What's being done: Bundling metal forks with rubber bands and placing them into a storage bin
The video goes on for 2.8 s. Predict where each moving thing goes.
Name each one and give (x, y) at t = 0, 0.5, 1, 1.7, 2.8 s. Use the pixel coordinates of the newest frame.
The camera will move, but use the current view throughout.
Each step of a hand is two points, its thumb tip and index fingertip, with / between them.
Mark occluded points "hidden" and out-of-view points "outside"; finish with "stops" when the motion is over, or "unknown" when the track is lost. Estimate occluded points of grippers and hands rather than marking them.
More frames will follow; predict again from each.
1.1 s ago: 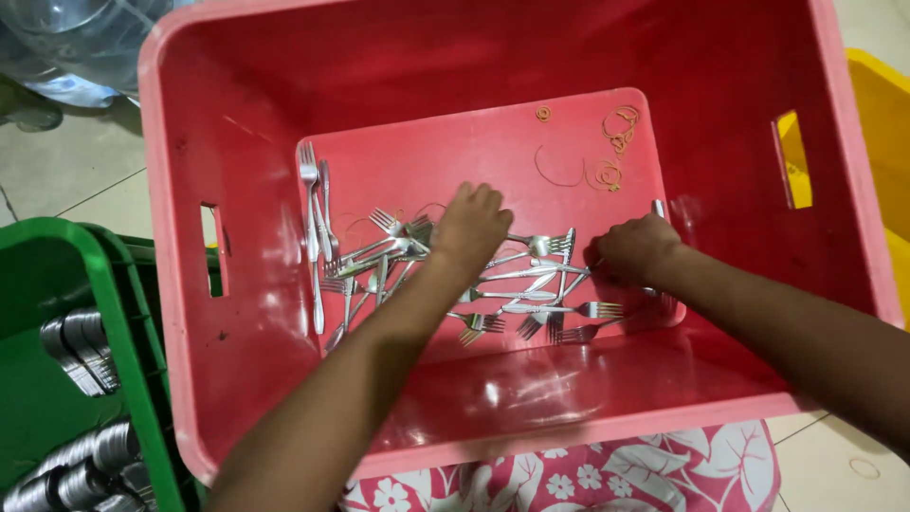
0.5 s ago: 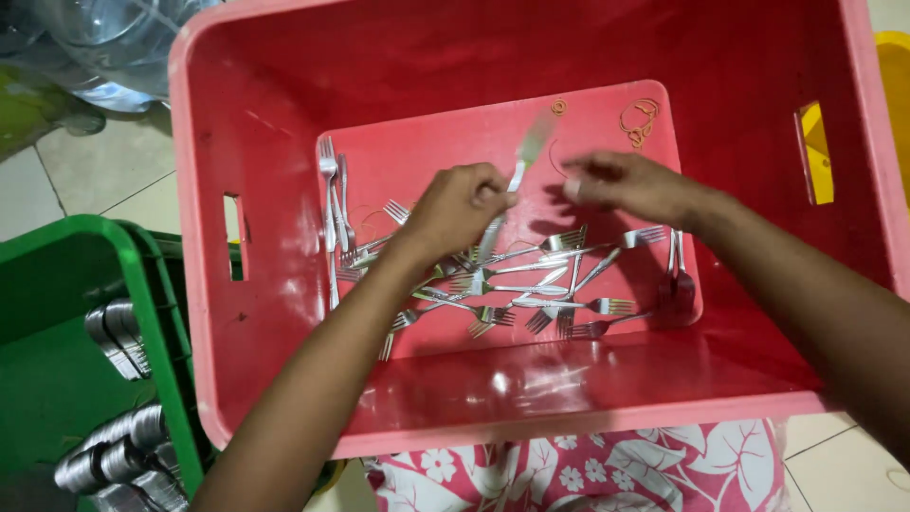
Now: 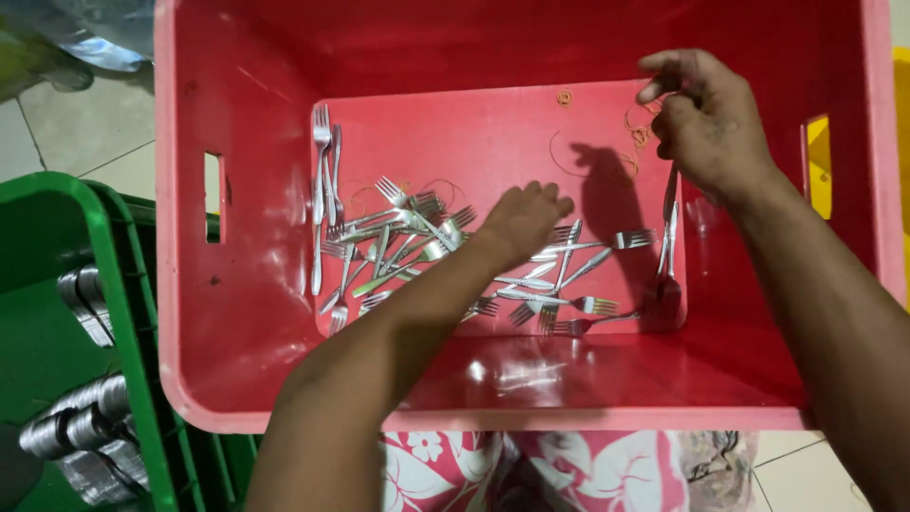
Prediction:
bunch of metal forks: (680, 102) (603, 131) (673, 127) stops
metal fork: (591, 245) (591, 245) (597, 246) (643, 141) hidden
left hand: (545, 225)/(557, 211) (587, 142)/(585, 143) (555, 246)/(554, 222) (612, 205)/(609, 200) (519, 94)/(522, 81)
right hand: (671, 107)/(647, 68) (592, 153)/(583, 136) (670, 91)/(650, 86) (658, 80)/(651, 69) (623, 123)/(629, 117)

